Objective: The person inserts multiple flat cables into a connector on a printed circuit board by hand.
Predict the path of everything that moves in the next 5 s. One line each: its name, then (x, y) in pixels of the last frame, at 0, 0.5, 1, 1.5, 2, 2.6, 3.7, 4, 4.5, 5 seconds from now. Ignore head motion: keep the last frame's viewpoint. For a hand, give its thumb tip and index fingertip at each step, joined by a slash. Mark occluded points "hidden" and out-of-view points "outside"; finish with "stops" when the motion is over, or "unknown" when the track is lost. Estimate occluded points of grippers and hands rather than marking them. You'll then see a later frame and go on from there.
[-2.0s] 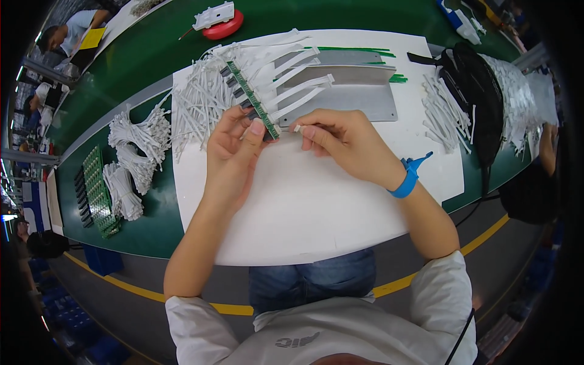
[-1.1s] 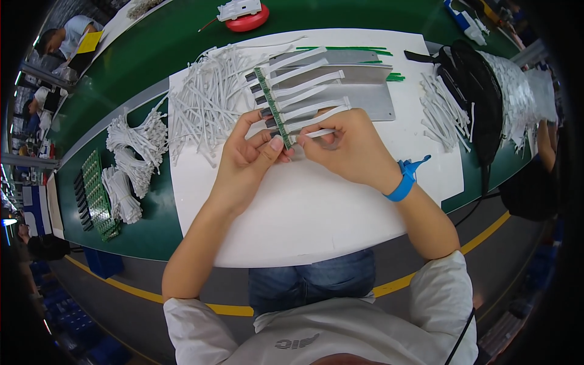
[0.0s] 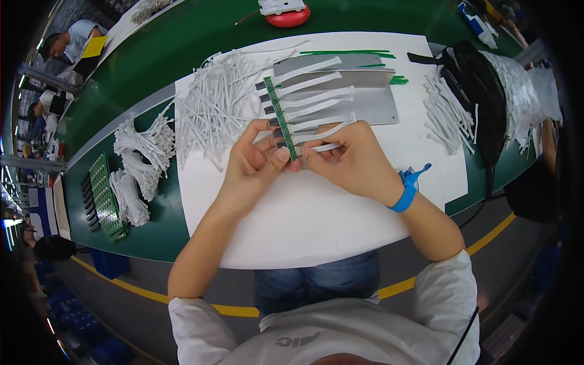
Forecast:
green circuit board strip with cables: (280, 118) (274, 121) (279, 125) (274, 122) (252, 136) (279, 147) (300, 149) (301, 150) (292, 145) (280, 131)
white flat cable: (326, 147) (331, 143) (336, 144) (333, 141) (305, 98) (297, 150) (304, 164) (300, 171) (284, 174) (329, 173)
left hand: (286, 149)/(283, 126) (286, 158)/(288, 145) (292, 159)/(297, 142) (288, 154)/(292, 137) (287, 152)/(267, 113) (281, 160)/(288, 123) (291, 176)/(298, 155) (288, 178)/(297, 153) (288, 164)/(297, 146) (290, 143)/(292, 116)
right hand: (310, 153)/(302, 149) (310, 155)/(308, 144) (314, 155)/(316, 151) (313, 152)/(310, 149) (300, 144)/(288, 133) (307, 143)/(294, 129) (316, 155)/(302, 142) (312, 160)/(302, 149) (312, 154)/(301, 143) (338, 143)/(318, 124)

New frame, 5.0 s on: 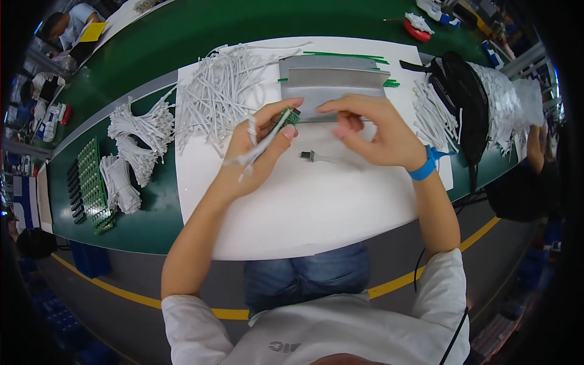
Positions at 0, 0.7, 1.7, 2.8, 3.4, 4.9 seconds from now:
green circuit board strip with cables: (285, 120) (298, 142) (274, 123) (290, 140) (291, 142) (296, 140)
small board piece with flat cable: hidden (304, 172) (329, 184) stops
left hand: (294, 131)/(296, 107) (285, 158)/(291, 137) (276, 131)/(282, 112) (288, 156)/(289, 144) (299, 153)/(287, 145) (298, 153)/(311, 127)
right hand: (339, 133)/(322, 115) (310, 154)/(312, 146) (321, 170)/(329, 152) (314, 148)/(314, 138) (311, 153)/(316, 143) (316, 150)/(314, 140)

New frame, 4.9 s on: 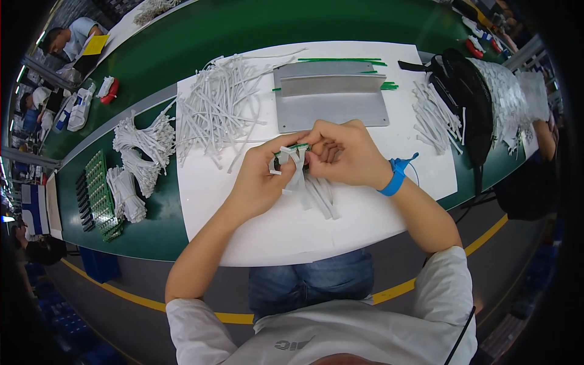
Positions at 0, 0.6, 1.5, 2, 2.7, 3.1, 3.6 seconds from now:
green circuit board strip with cables: (290, 150) (258, 130) (294, 149) (297, 151) (274, 137) (296, 152) (295, 153)
left hand: (293, 162)/(305, 136) (266, 142)/(271, 114) (290, 162)/(300, 118) (293, 173)/(309, 133) (269, 148)/(283, 127) (287, 162)/(301, 121) (283, 166)/(303, 122)
right hand: (311, 159)/(308, 149) (337, 148)/(327, 146) (309, 158)/(299, 141) (307, 165)/(310, 149) (328, 153)/(316, 135) (307, 163)/(302, 150) (306, 163)/(304, 151)

